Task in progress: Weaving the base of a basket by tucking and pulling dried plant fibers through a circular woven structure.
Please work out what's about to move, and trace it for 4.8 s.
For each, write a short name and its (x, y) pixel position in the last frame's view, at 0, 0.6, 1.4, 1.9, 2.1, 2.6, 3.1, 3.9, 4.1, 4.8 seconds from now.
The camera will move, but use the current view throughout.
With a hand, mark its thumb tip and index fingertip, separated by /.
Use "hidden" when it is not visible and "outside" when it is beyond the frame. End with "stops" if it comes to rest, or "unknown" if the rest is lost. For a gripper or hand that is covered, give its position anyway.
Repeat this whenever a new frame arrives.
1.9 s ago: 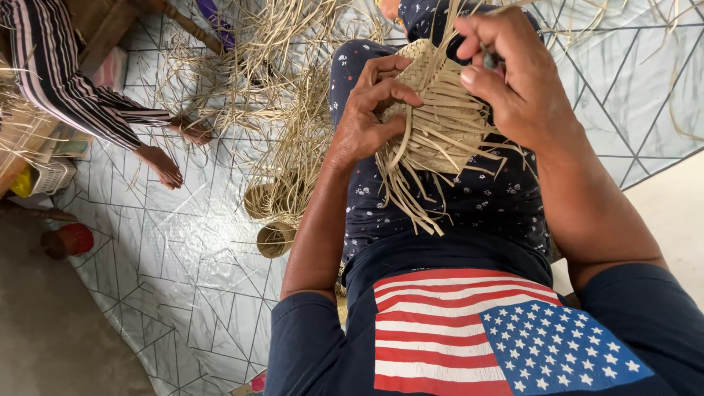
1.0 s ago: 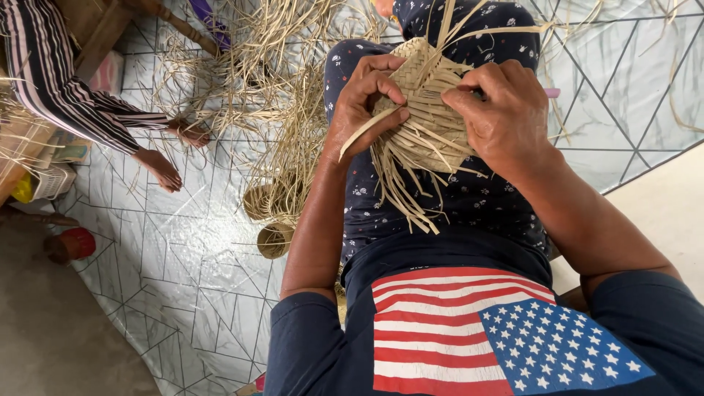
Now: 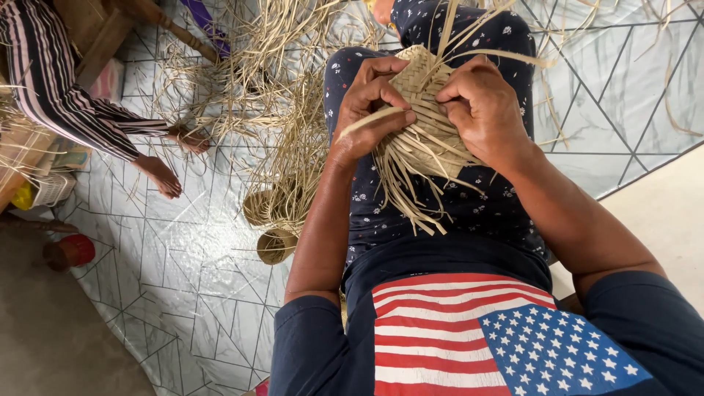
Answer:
left hand: (413, 120)/(403, 114) (413, 121)/(402, 114) (414, 120)/(404, 114) (415, 120)/(404, 116) (416, 121)/(405, 115) (398, 133)/(383, 116) (394, 116)/(391, 115) (393, 117)/(388, 121) (392, 116)/(383, 127) (391, 116)/(386, 120)
right hand: (449, 104)/(442, 102) (468, 87)/(456, 98) (459, 96)/(441, 98) (450, 102)/(436, 97) (449, 100)/(432, 102) stops

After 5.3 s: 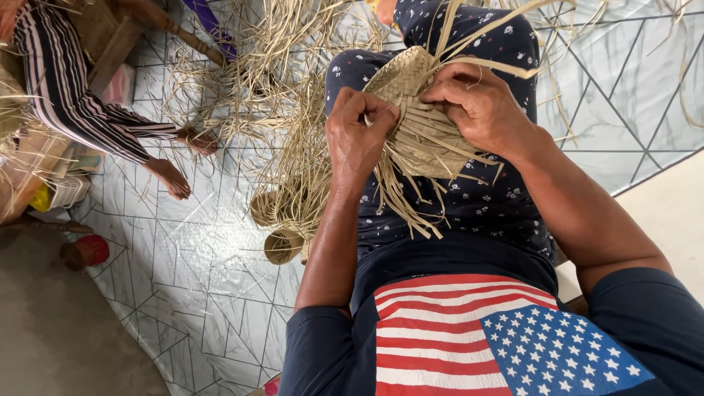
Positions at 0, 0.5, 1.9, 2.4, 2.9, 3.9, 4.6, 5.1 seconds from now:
left hand: (393, 109)/(384, 116) (395, 99)/(383, 96) (397, 103)/(394, 103) (405, 112)/(395, 106) (401, 108)/(392, 106) (387, 104)/(382, 78) (400, 115)/(386, 71) (396, 110)/(384, 73)
right hand: (448, 101)/(427, 99) (443, 95)/(433, 103) (491, 91)/(488, 96) (441, 111)/(454, 101) (450, 109)/(464, 106) stops

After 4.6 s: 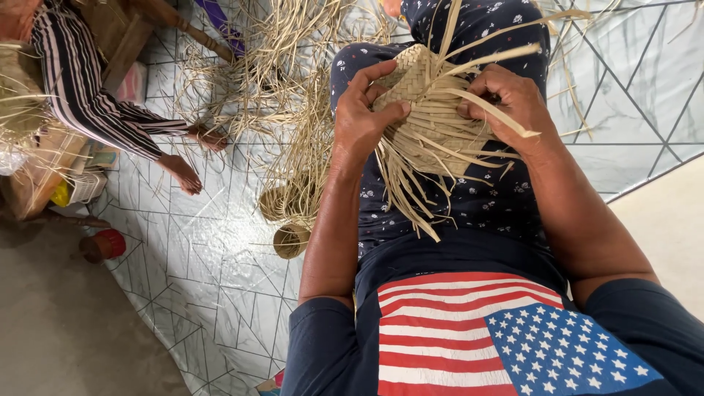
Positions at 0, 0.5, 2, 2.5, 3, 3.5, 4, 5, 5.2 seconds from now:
left hand: (405, 112)/(391, 67) (401, 107)/(390, 69) (397, 98)/(395, 74) (408, 99)/(412, 85) (415, 90)/(415, 99) (420, 101)/(428, 90) (416, 108)/(431, 91) (402, 118)/(425, 89) (399, 116)/(422, 86)
right hand: (459, 110)/(471, 106) (461, 110)/(469, 105) (461, 114)/(474, 109) (456, 111)/(463, 89) (492, 107)/(470, 90) (475, 101)/(459, 109) (469, 102)/(454, 112) (463, 117)/(453, 108) (460, 114)/(452, 108)

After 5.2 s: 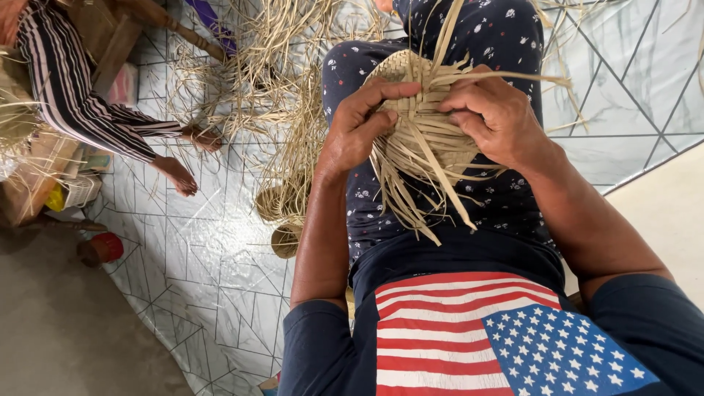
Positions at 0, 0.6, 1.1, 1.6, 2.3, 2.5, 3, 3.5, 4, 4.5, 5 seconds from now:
partly woven straw basket: (420, 116) (418, 102) (421, 104) (422, 104) (423, 107) (423, 109) (422, 108) (423, 109) (423, 109) (429, 102) (419, 111)
left hand: (392, 120)/(414, 89) (432, 132)/(442, 128) (405, 138)/(387, 123) (387, 129)/(383, 116) (399, 133)/(396, 132) (397, 123)/(393, 127) (392, 126)/(390, 135) (391, 126)/(391, 134) (395, 111)/(392, 126) (394, 138)/(387, 105) (388, 123)/(375, 110)

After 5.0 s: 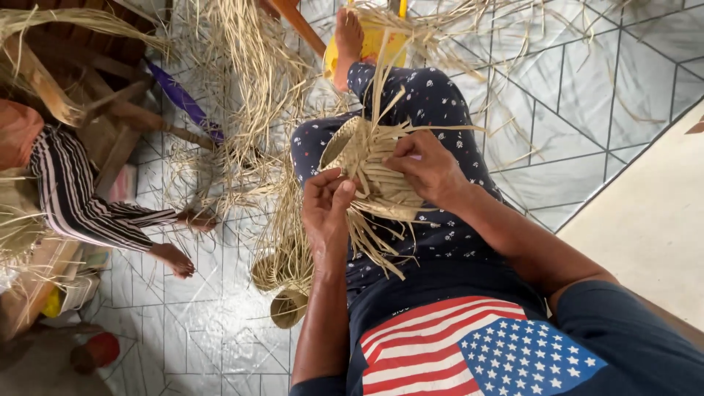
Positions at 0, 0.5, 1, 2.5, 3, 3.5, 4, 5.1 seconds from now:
small purple-handled tool: hidden hidden hidden (425, 150) (465, 129) (465, 127) (469, 133) (478, 129)
left hand: (347, 181)/(338, 171) (357, 179)/(347, 178) (361, 177)/(356, 175) (369, 180)/(358, 180) (367, 176)/(355, 179) (362, 174)/(356, 167) stops
right hand: (398, 162)/(389, 164) (399, 162)/(385, 162) (398, 161)/(382, 162) (405, 148)/(399, 153) (454, 129)/(442, 133) (480, 130)/(455, 131) (477, 139)/(459, 134) (475, 137)/(474, 129)

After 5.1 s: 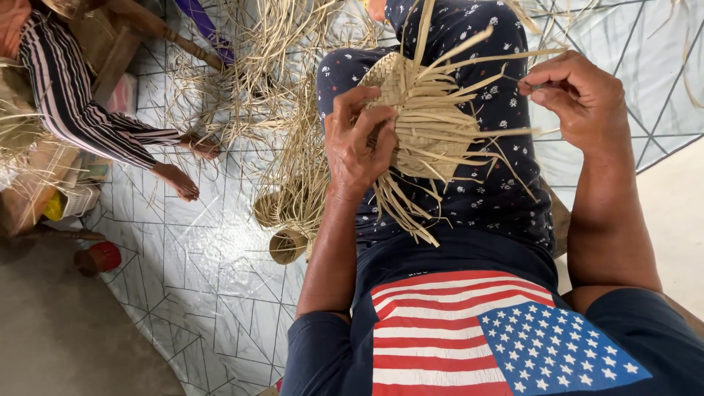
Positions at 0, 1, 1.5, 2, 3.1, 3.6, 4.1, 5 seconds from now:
left hand: (391, 123)/(390, 113) (392, 111)/(388, 106) (397, 122)/(389, 107) (389, 117)/(386, 107) (396, 124)/(393, 120) (396, 124)/(393, 115) (400, 127)/(393, 117) (406, 126)/(399, 115)
right hand: (531, 94)/(535, 84) (532, 89)/(535, 77) (443, 99)/(448, 96) (419, 104)/(433, 99) (425, 104)/(429, 108) (444, 112)/(437, 90) (583, 54)/(595, 31) (439, 108)/(422, 104)

